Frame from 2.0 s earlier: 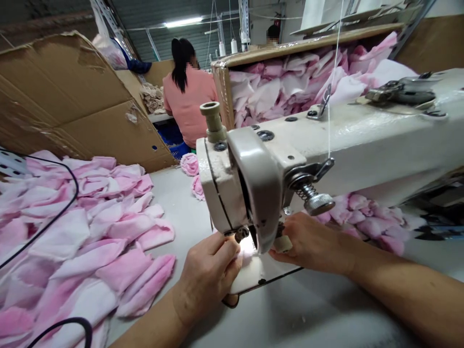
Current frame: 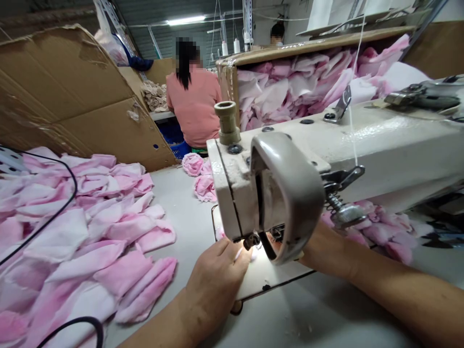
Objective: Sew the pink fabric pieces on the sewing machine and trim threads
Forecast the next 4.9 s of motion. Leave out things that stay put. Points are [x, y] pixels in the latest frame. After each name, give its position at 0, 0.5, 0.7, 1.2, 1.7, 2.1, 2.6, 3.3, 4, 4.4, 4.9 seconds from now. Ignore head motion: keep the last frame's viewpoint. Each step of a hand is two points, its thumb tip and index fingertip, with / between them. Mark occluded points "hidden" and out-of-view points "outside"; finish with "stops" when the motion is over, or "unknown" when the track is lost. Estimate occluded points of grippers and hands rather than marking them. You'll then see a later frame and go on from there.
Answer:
pink fabric flower: [226, 235] [225, 231] [238, 246] [231, 242] [241, 248] [235, 239] [231, 235] [225, 227] [233, 240] [233, 240] [236, 244]
left hand: [241, 259]/[250, 255] [247, 263]/[255, 249] [239, 251]/[243, 252] [235, 248]/[235, 250] [244, 258]/[248, 262] [248, 263]/[250, 265] [245, 266]/[251, 260] [248, 260]/[249, 248] [224, 249]/[239, 247] [228, 245]/[239, 245] [243, 261]/[247, 261]
right hand: [274, 238]/[278, 243] [277, 237]/[281, 247] [284, 240]/[293, 248] [268, 244]/[275, 251] [268, 261]/[272, 269] [270, 262]/[274, 272] [272, 260]/[273, 268] [265, 248]/[263, 258] [266, 244]/[278, 254] [266, 245]/[274, 253] [267, 245]/[279, 258]

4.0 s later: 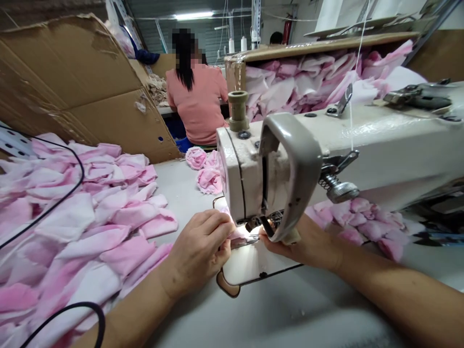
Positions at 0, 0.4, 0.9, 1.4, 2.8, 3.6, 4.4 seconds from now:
pink fabric flower: [233, 228] [233, 227] [236, 232] [231, 229] [226, 229] [227, 221] [227, 256]
small pale pink fabric petal: hidden hidden hidden hidden hidden [328, 198] [274, 283]
metal tweezers: [252, 240] [251, 239] [256, 240] [258, 240] [259, 241] [344, 202] [306, 285]
left hand: [224, 236]/[238, 235] [228, 232]/[238, 233] [241, 248]/[245, 248] [236, 253]/[251, 247] [237, 247]/[247, 246] [228, 250]/[247, 247] [268, 300]/[267, 266]
right hand: [264, 233]/[275, 244] [264, 235]/[271, 243] [265, 234]/[276, 246] [267, 234]/[276, 247] [269, 238]/[275, 246] [348, 211]/[348, 214] [327, 298]/[321, 296]

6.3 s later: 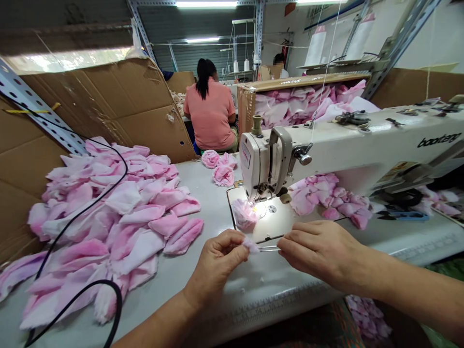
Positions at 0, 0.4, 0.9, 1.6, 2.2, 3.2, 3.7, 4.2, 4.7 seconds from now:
small pale pink fabric petal: [251, 245] [246, 240] [246, 235] [247, 231] [248, 231] [249, 233] [253, 236] [254, 236] [250, 229]
metal tweezers: [274, 248] [269, 245] [269, 242] [274, 240] [270, 245] [272, 237] [269, 236] [265, 237] [269, 234]
left hand: [252, 248]/[251, 252] [251, 236]/[251, 243] [251, 232]/[252, 238] [250, 229]/[253, 235] [250, 231]/[254, 237] [247, 219]/[252, 218] [252, 227]/[255, 228] [248, 221]/[251, 223] [245, 219]/[253, 218]
right hand: [288, 254]/[285, 257] [282, 255]/[282, 263] [281, 248]/[275, 248] [275, 245]/[272, 251] [265, 248]/[266, 257] [275, 241]/[274, 249] [270, 238]/[258, 240] [269, 234]/[259, 237] [275, 236]/[274, 243]

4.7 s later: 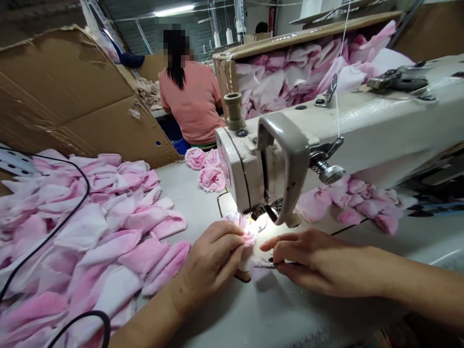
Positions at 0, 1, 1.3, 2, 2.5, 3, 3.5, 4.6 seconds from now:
pink fabric flower: [240, 230] [240, 237] [240, 237] [240, 237] [240, 237] [240, 237] [238, 236] [246, 222]
small pale pink fabric petal: [249, 260] [253, 285] [260, 290] [267, 310] [258, 286] [247, 263] [259, 259] [261, 223]
metal tweezers: [274, 265] [290, 288] [290, 293] [290, 307] [292, 286] [269, 280] [277, 267] [300, 261]
left hand: [240, 247]/[251, 245] [252, 288]/[254, 299] [255, 295]/[258, 306] [270, 313]/[269, 325] [266, 299]/[254, 296] [255, 272]/[250, 283] [251, 261]/[253, 255] [251, 236]/[257, 235]
right hand: [283, 270]/[282, 279] [299, 298]/[288, 295] unknown

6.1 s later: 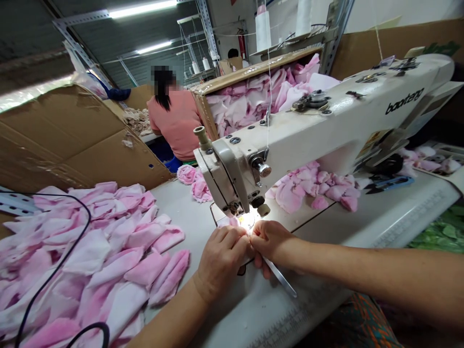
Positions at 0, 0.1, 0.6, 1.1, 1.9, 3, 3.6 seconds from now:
metal tweezers: [276, 273] [277, 272] [265, 228] [264, 230] hidden hidden [256, 235]
right hand: [251, 246]/[256, 258] [253, 245]/[258, 259] [271, 227]/[276, 234] [272, 228]/[278, 235] [270, 224]/[273, 229] [268, 224]/[272, 232] [265, 227]/[272, 237]

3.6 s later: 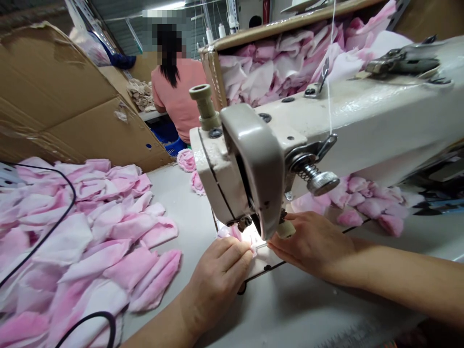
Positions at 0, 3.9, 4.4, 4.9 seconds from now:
pink fabric flower: [232, 235] [237, 246] [235, 239] [223, 223]
left hand: [251, 262]/[260, 258] [241, 250]/[250, 257] [237, 252]/[250, 253] [239, 245]/[248, 250]
right hand: [275, 238]/[282, 251] [285, 221]/[289, 233] [283, 222]/[286, 235] [277, 221]/[287, 235]

